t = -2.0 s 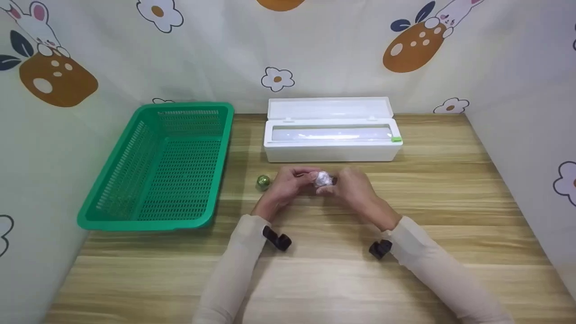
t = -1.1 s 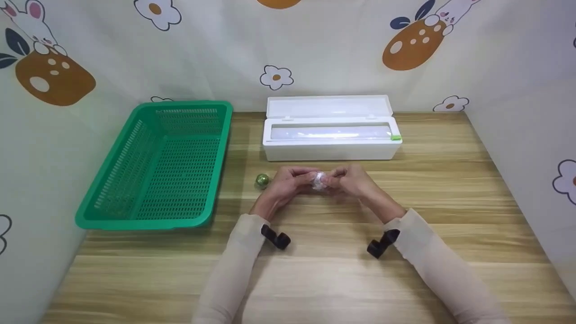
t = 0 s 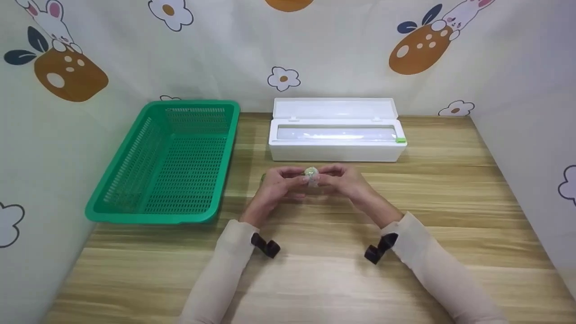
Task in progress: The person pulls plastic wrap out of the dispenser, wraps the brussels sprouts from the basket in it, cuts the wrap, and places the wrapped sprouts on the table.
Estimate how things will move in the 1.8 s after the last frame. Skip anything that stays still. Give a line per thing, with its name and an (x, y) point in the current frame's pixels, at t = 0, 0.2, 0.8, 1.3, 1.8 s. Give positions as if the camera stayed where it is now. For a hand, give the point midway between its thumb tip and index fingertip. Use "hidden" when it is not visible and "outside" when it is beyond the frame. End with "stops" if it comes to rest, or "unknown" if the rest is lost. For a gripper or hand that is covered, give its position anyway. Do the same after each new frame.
plastic-wrapped brussels sprout: (311, 176) (310, 178) (293, 191) (278, 196) (271, 194)
left hand: (305, 177) (302, 177) (285, 191) (267, 195) (263, 195)
right hand: (313, 178) (307, 181) (293, 192) (276, 193) (271, 194)

